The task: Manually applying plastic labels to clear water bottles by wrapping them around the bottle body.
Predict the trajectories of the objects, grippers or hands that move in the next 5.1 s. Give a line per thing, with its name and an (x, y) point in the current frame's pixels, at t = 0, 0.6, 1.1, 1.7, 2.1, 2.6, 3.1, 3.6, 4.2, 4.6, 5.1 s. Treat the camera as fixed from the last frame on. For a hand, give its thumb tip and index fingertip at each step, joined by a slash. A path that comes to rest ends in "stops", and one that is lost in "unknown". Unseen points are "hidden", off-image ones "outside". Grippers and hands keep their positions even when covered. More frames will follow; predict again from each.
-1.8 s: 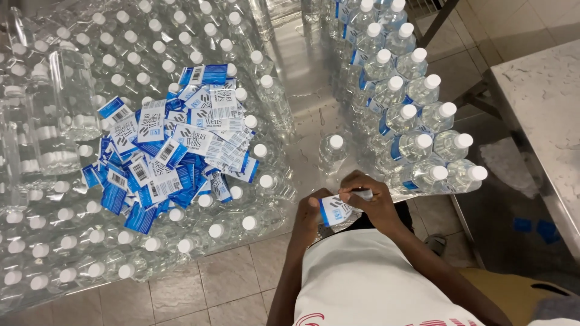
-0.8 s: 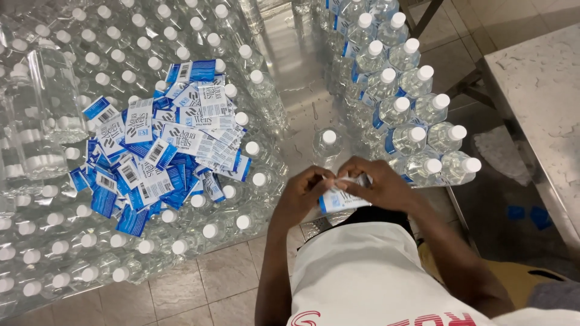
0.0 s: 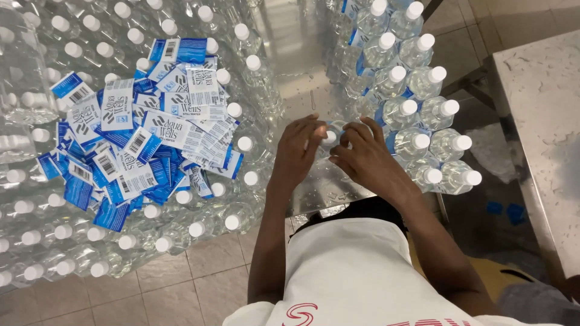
blue and white plastic label: (333, 132) (326, 134) (326, 133) (329, 136) (331, 138) (330, 143) (328, 143) (331, 142) (330, 144) stops
left hand: (320, 128)/(325, 133) (322, 141)/(323, 122) (313, 130)/(318, 123) (309, 133)/(321, 123) (316, 127)/(319, 117) (317, 127)/(323, 118) (310, 141)/(322, 117) (322, 123)/(328, 124) (314, 142)/(320, 119) (316, 135)/(321, 119) (314, 141)/(315, 123)
right hand: (332, 160)/(337, 155) (324, 159)/(333, 149) (323, 155)/(332, 139) (323, 161)/(326, 155) (331, 162)/(330, 152) (331, 159)/(332, 150) (325, 164)/(328, 156) (342, 149)/(343, 138) (330, 161)/(337, 159) (335, 159)/(346, 146) (333, 158)/(355, 130)

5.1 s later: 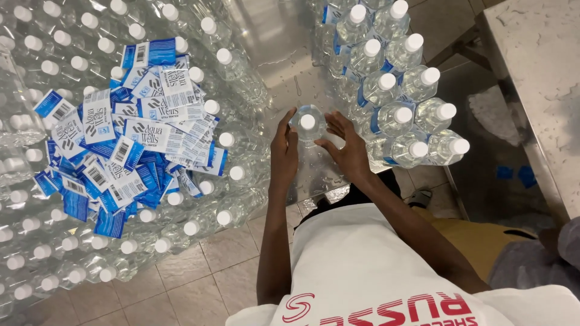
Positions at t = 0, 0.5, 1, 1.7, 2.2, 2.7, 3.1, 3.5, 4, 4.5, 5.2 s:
blue and white plastic label: (308, 130) (308, 135) (308, 134) (305, 133) (307, 135) (305, 137) (305, 134) (309, 133) (313, 139) stops
left hand: (292, 128)/(293, 109) (289, 128)/(292, 112) (287, 124)/(291, 109) (285, 132)/(286, 122) (291, 132)/(291, 127) (287, 132)/(286, 127) (290, 128)/(289, 124) (318, 146)/(289, 111) (324, 145)/(290, 112) (322, 129)/(288, 122) (319, 146)/(285, 112)
right hand: (316, 142)/(335, 111) (318, 142)/(326, 120) (312, 148)/(327, 114) (302, 147)/(322, 104) (298, 149)/(323, 102) (299, 150)/(319, 105) (299, 149)/(319, 109) (310, 143)/(323, 110) (313, 141)/(322, 117) (317, 149)/(332, 123) (306, 148)/(326, 116)

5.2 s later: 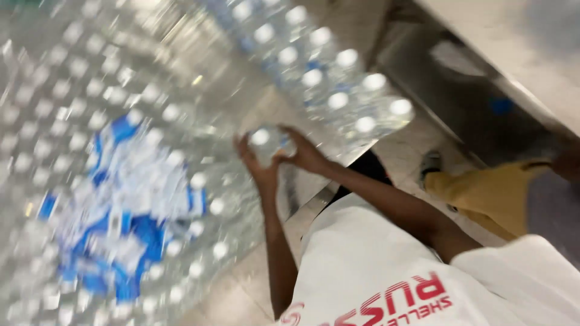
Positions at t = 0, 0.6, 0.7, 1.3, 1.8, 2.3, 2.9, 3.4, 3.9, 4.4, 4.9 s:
blue and white plastic label: (281, 148) (278, 157) (274, 160) (280, 152) (285, 155) (288, 151) (281, 148) (280, 149) (279, 152) (275, 148) (275, 148)
left hand: (285, 153)/(241, 137) (271, 170)/(264, 167) (272, 167)/(265, 167) (274, 164)/(266, 163) (277, 166)/(268, 165) (274, 162)/(255, 159) (279, 170)/(270, 161) (280, 158)/(280, 155) (277, 159)/(282, 159) (269, 154)/(267, 155) (269, 152)/(270, 157)
right hand: (276, 160)/(280, 124) (279, 173)/(276, 166) (278, 171)/(272, 161) (282, 164)/(279, 157) (284, 165)/(279, 155) (287, 160)/(281, 130) (284, 160)/(275, 124) (285, 158)/(273, 123) (283, 159)/(274, 126) (274, 157)/(273, 124) (275, 156)/(275, 126)

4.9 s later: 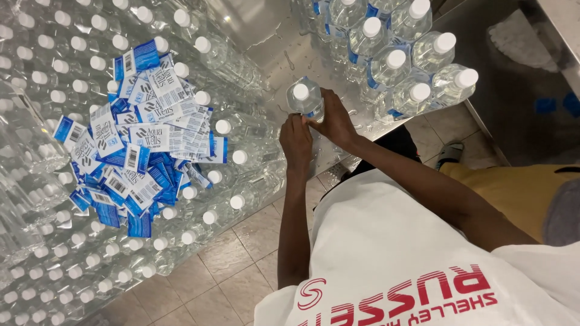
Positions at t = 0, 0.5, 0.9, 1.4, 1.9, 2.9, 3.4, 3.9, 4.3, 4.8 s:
clear water bottle with white cap: (305, 100) (305, 105) (304, 101) (306, 100) (306, 99) outside hidden hidden hidden hidden
blue and white plastic label: (310, 113) (307, 119) (306, 116) (308, 114) (309, 113) outside hidden hidden hidden hidden
clear water bottle with white cap: (226, 64) (226, 64) (226, 64) (226, 64) (226, 64) (226, 64) (226, 64) (226, 64) (226, 64) (255, 78)
left hand: (304, 116)/(303, 122) (300, 122)/(302, 135) (306, 118)/(296, 119) (306, 117)/(301, 121) (302, 114)/(302, 117) (318, 147)/(314, 130) (316, 150)/(317, 140) (316, 162)/(320, 153) (269, 189)/(275, 175) (161, 164)/(156, 138)
right hand: (307, 121)/(316, 90) (308, 123)/(315, 93) (309, 121)/(314, 94) (308, 120)/(316, 94) (313, 131)/(322, 83) outside unknown

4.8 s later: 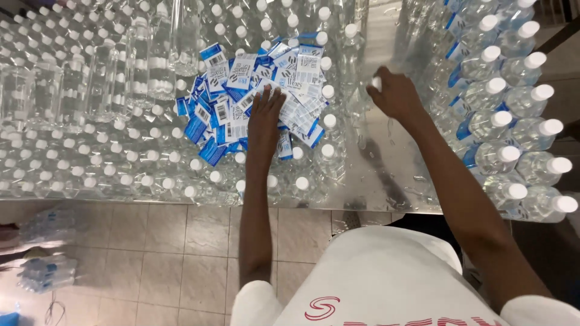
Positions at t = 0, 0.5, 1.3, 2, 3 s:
clear water bottle with white cap: (373, 101) (390, 140) (398, 137) stops
blue and white plastic label: (264, 96) (273, 100) (355, 120) (401, 164) (398, 176)
left hand: (269, 116)/(282, 95) (278, 118)/(285, 107) (353, 137)/(354, 127) (381, 144)/(383, 163) (381, 153)/(388, 161)
right hand: (369, 86)/(376, 77) (390, 131)/(398, 123) (380, 140)/(376, 120) (391, 163)/(406, 164) (397, 180)/(405, 177)

